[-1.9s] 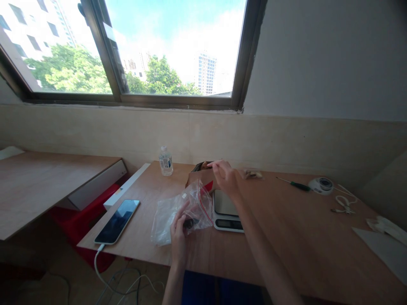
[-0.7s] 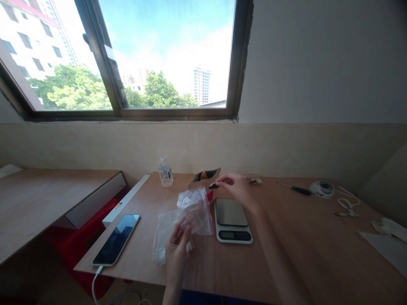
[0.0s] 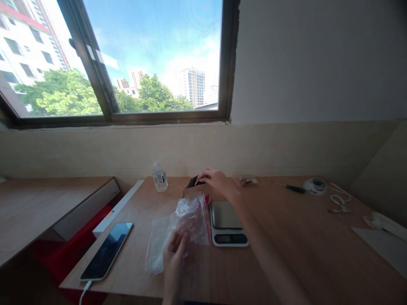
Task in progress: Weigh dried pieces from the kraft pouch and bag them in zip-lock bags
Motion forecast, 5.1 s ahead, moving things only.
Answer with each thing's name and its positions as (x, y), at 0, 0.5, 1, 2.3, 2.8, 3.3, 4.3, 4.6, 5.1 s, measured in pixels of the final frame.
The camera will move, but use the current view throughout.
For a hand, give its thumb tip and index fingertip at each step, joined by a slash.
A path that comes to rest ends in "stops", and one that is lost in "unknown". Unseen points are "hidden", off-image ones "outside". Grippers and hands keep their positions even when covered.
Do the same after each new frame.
clear zip-lock bag: (193, 219) (192, 224) (198, 221) (173, 239) stops
clear zip-lock bag: (247, 181) (247, 181) (247, 181) (247, 181) (247, 181) (249, 184) (228, 240) (209, 230) (211, 231)
left hand: (188, 233)/(185, 221) (187, 235)/(185, 225) (192, 236)/(191, 222) (164, 223)/(153, 219) (184, 243)/(180, 228) (196, 236)/(196, 228) (226, 237)/(222, 246) (211, 234)/(213, 235) (221, 237)/(222, 244)
right hand: (201, 179)/(198, 180) (198, 178)/(201, 181) (208, 191)/(207, 192) (243, 189)/(242, 185) (244, 185)/(240, 181) (255, 179)/(254, 179) (243, 227)/(246, 222) (216, 240)/(214, 241) (224, 237)/(218, 242)

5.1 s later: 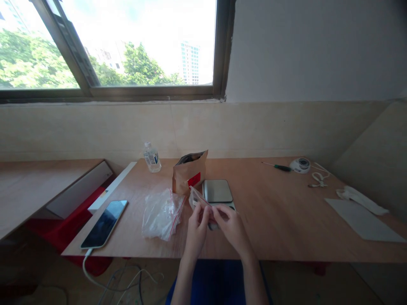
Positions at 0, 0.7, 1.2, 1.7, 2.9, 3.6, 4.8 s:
clear zip-lock bag: (200, 203) (222, 201) (214, 206) (208, 210) (195, 206) (194, 206) (198, 201)
small pale dried piece: hidden hidden hidden (205, 207) (182, 159) hidden hidden
long pale dried slice: hidden hidden hidden hidden (189, 204) (188, 204) (217, 188)
round pale dried piece: hidden (222, 220) (210, 227) (202, 225) (189, 223) (188, 222) (195, 217)
left hand: (210, 208)/(211, 214) (202, 206)/(207, 200) (201, 207)/(200, 195) (196, 206)/(197, 198) (180, 205)/(184, 198) (180, 205)/(185, 198) (185, 203)/(187, 195)
right hand: (213, 208)/(207, 213) (241, 198)/(233, 202) (222, 208)/(217, 197) (207, 215)/(205, 205) (182, 159)/(184, 155) (188, 157)/(190, 162) (216, 190)/(218, 186)

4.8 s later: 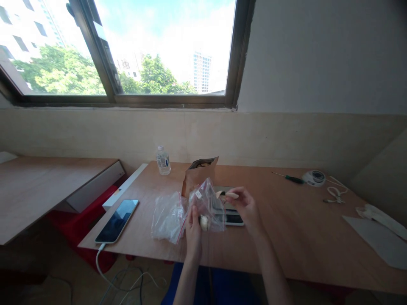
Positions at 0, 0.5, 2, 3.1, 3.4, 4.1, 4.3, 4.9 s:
clear zip-lock bag: (207, 206) (201, 209) (207, 206) (193, 212) (204, 215) (190, 228) (177, 216) (175, 215)
long pale dried slice: (228, 195) (201, 162) hidden hidden hidden hidden hidden hidden
round pale dried piece: (204, 222) (199, 224) (209, 213) hidden hidden hidden hidden hidden
left hand: (195, 207)/(196, 199) (187, 207)/(188, 201) (206, 215)/(208, 207) (189, 224)/(188, 215) (191, 230)/(191, 217) (187, 213)/(181, 210) (173, 203)/(167, 201) (183, 217)/(185, 208)
right hand: (227, 196)/(229, 193) (205, 161)/(201, 162) (207, 222)/(201, 210) (205, 194)/(206, 185) (214, 192)/(210, 193) (197, 201)/(191, 202) (198, 209)/(191, 210) (253, 230)/(245, 229)

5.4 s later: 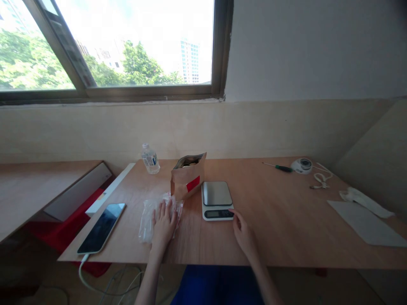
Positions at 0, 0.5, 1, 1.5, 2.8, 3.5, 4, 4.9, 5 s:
kraft paper pouch with red label: (188, 178) (188, 178) (186, 175) (179, 171) (184, 170) (179, 184) (181, 184) (183, 181) (183, 180)
left hand: (174, 216)/(175, 205) (180, 202)/(164, 188) (183, 190)/(175, 182) (176, 187)/(169, 181) (164, 172)/(168, 171) (161, 187)/(163, 188) (161, 189)/(166, 186) (174, 190)/(177, 185) (174, 189)/(177, 184)
right hand: (235, 217)/(229, 211) (232, 223)/(224, 213) (231, 222)/(223, 213) (235, 217)/(231, 208) (236, 216)/(231, 212) (192, 190)/(191, 183) (192, 195)/(188, 193) (183, 198)/(184, 193) (182, 200)/(184, 193)

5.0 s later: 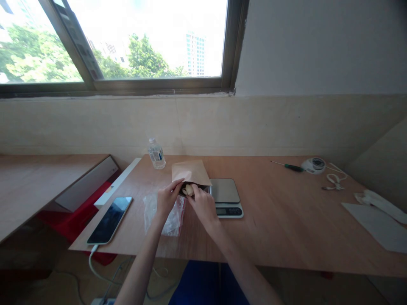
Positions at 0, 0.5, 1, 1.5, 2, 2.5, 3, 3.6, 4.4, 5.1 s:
round cream dried slice: (189, 190) (228, 187) stops
brown dried slice: hidden hidden hidden hidden hidden (198, 198) (219, 193) (218, 189) stops
pale dried pieces: hidden hidden hidden hidden hidden hidden hidden hidden (212, 200) (231, 194)
left hand: (181, 185)/(183, 180) (179, 183)/(181, 179) (182, 186)/(185, 181) (184, 188)/(187, 183) (186, 191)/(189, 186) (183, 188)/(186, 183) (182, 187)/(184, 182) (181, 193)/(185, 188) (179, 188)/(181, 184) (176, 200)/(179, 194)
right hand: (189, 196)/(191, 189) (227, 187)/(229, 183) (195, 200)/(187, 189) (195, 196)/(190, 189) (198, 197)/(195, 191) (203, 209)/(201, 199) (219, 197)/(217, 192) (196, 200)/(193, 198) (216, 200)/(217, 197) (251, 203)/(249, 200)

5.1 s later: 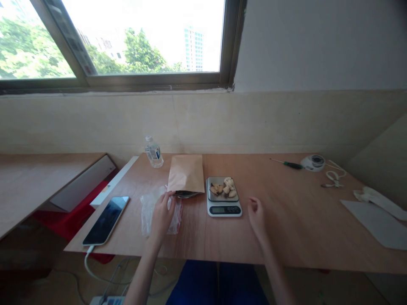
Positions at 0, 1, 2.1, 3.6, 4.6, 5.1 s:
clear zip-lock bag: (166, 214) (166, 214) (179, 211) (196, 198) (201, 200) (201, 203)
pale dried pieces: (229, 192) (229, 192) hidden (228, 196) (199, 204) (198, 208)
left hand: (174, 199)/(177, 192) (160, 209)/(159, 208) (178, 216)/(177, 214) (189, 195)/(191, 190) (193, 197)/(196, 189) (192, 198)/(195, 192)
right hand: (250, 201)/(248, 198) (251, 207)/(246, 205) (219, 190)/(215, 187) (231, 194)/(231, 189) (215, 188)/(214, 181) (212, 191)/(210, 183)

